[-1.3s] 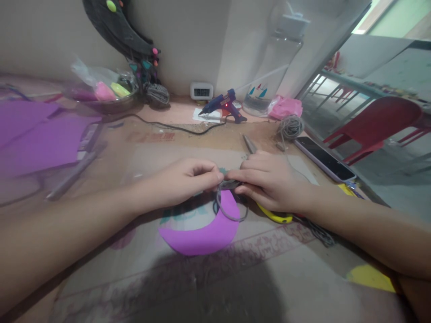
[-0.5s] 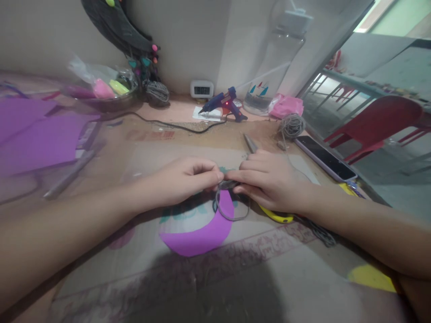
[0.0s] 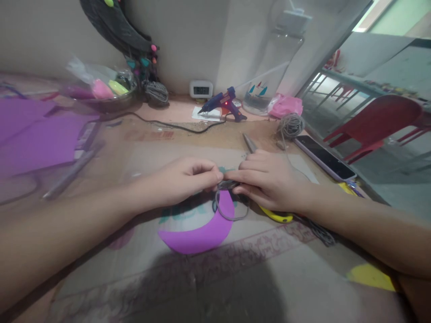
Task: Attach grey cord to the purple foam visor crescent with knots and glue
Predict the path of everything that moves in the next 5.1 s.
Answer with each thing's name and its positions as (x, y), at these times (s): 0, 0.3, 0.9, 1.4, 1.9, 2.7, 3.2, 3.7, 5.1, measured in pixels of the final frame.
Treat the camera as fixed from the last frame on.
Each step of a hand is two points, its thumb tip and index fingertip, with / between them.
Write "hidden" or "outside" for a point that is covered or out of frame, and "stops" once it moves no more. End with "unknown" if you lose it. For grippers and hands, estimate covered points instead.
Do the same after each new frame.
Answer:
purple foam crescent with grey cord: (210, 234) (211, 237) (211, 236) (212, 237) (215, 236) (213, 235) (212, 237) (213, 235) (233, 170)
small metal thread snips: (230, 184) (230, 184) (230, 184) (230, 183) (233, 180) (231, 184) (230, 184) (230, 184) (248, 185)
left hand: (225, 176)/(211, 193) (224, 175)/(210, 192) (223, 175)/(211, 191) (223, 175)/(209, 190) (224, 175)/(210, 191) (223, 177)/(210, 192) (224, 176)/(211, 193) (223, 176)/(210, 192) (221, 155)/(216, 169)
right hand: (233, 192)/(224, 180) (233, 191)/(225, 181) (235, 190)/(226, 180) (234, 189)/(226, 178) (239, 189)/(228, 175) (234, 194)/(226, 181) (233, 191)/(225, 181) (233, 191)/(226, 180) (256, 170)/(240, 173)

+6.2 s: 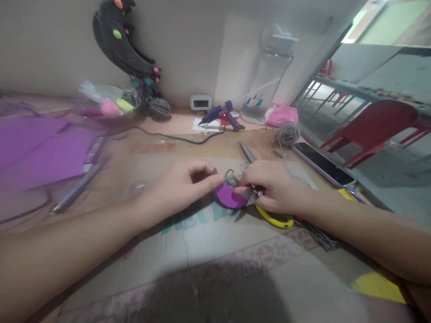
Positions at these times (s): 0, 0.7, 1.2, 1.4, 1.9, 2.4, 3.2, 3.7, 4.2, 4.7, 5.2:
purple foam crescent with grey cord: (229, 196) (233, 196) (235, 202) (237, 202) (236, 203) (236, 201) (234, 199) (236, 203) stops
small metal thread snips: (248, 196) (253, 189) (241, 177) (236, 180) (234, 184) (233, 181) stops
left hand: (225, 177)/(213, 189) (223, 173)/(216, 187) (221, 175)/(219, 186) (221, 177)/(223, 184) (221, 172)/(216, 184) stops
right hand: (241, 191)/(241, 194) (237, 186)/(247, 189) (236, 185)/(233, 172) (235, 185)/(227, 169) (237, 187)/(229, 179) (236, 186)/(229, 176) stops

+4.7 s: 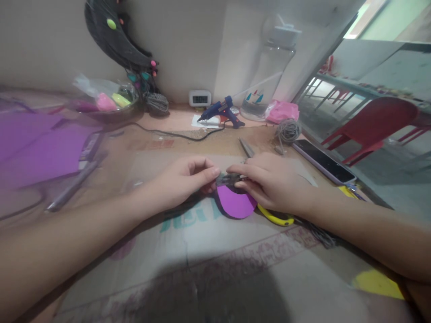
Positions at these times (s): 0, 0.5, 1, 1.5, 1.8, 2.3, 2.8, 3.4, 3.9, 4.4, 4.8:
purple foam crescent with grey cord: (236, 204) (236, 203) (237, 205) (227, 188) (228, 190) (232, 194) (235, 193) stops
small metal thread snips: (232, 179) (233, 177) (232, 178) (240, 183) (241, 183) (245, 184) (250, 177) (242, 175) (236, 173) stops
left hand: (221, 170)/(217, 183) (222, 170)/(216, 183) (222, 172)/(217, 184) (218, 162)/(211, 177) (225, 177)/(222, 183) (224, 182)/(226, 184) (224, 179)/(218, 191) (223, 181)/(219, 188) (222, 181)/(217, 186) stops
right hand: (237, 182)/(229, 173) (238, 182)/(229, 172) (237, 182)/(229, 172) (231, 196)/(238, 184) (230, 198)/(247, 188) (232, 199)/(248, 189) (240, 188)/(250, 183) (248, 181)/(230, 165) (240, 176)/(232, 168) stops

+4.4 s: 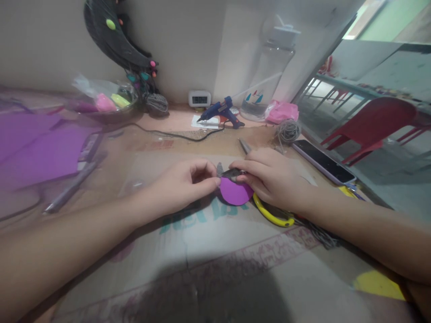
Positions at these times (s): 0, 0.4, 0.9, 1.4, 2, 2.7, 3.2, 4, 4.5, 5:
purple foam crescent with grey cord: (236, 192) (235, 192) (234, 192) (237, 193) (236, 193) (237, 192) (237, 191) (228, 192) (227, 199) (237, 202)
small metal thread snips: (234, 173) (233, 174) (233, 173) (233, 175) (234, 174) (234, 174) (237, 170) (245, 196) (247, 199) (232, 183)
right hand: (237, 176)/(231, 168) (237, 176)/(232, 169) (238, 180)/(232, 168) (237, 179)/(231, 169) (238, 180)/(231, 169) (239, 176)/(231, 169) (241, 177)/(233, 165) (238, 186)/(242, 189) (239, 191)/(242, 194) (233, 192)/(229, 177)

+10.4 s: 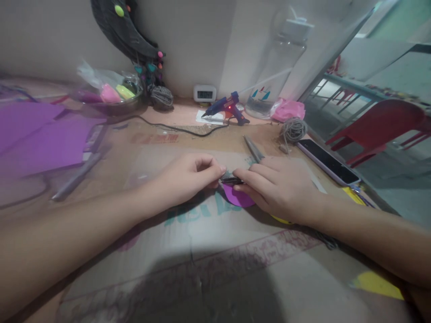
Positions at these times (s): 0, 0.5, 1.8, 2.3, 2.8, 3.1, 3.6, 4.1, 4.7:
purple foam crescent with grey cord: (238, 196) (238, 197) (233, 187) (232, 186) (232, 185) (231, 188) (232, 189) (238, 196) (240, 199)
small metal thread snips: (232, 180) (232, 180) (249, 187) (250, 186) (250, 186) (249, 190) (250, 190) (251, 189) (234, 183)
right hand: (239, 187)/(237, 178) (240, 188)/(238, 178) (247, 182)/(243, 184) (250, 181)/(245, 185) (248, 182)/(244, 185) (246, 184)/(243, 187) (249, 184)/(244, 189) (250, 185)/(245, 190) (236, 195)/(234, 177)

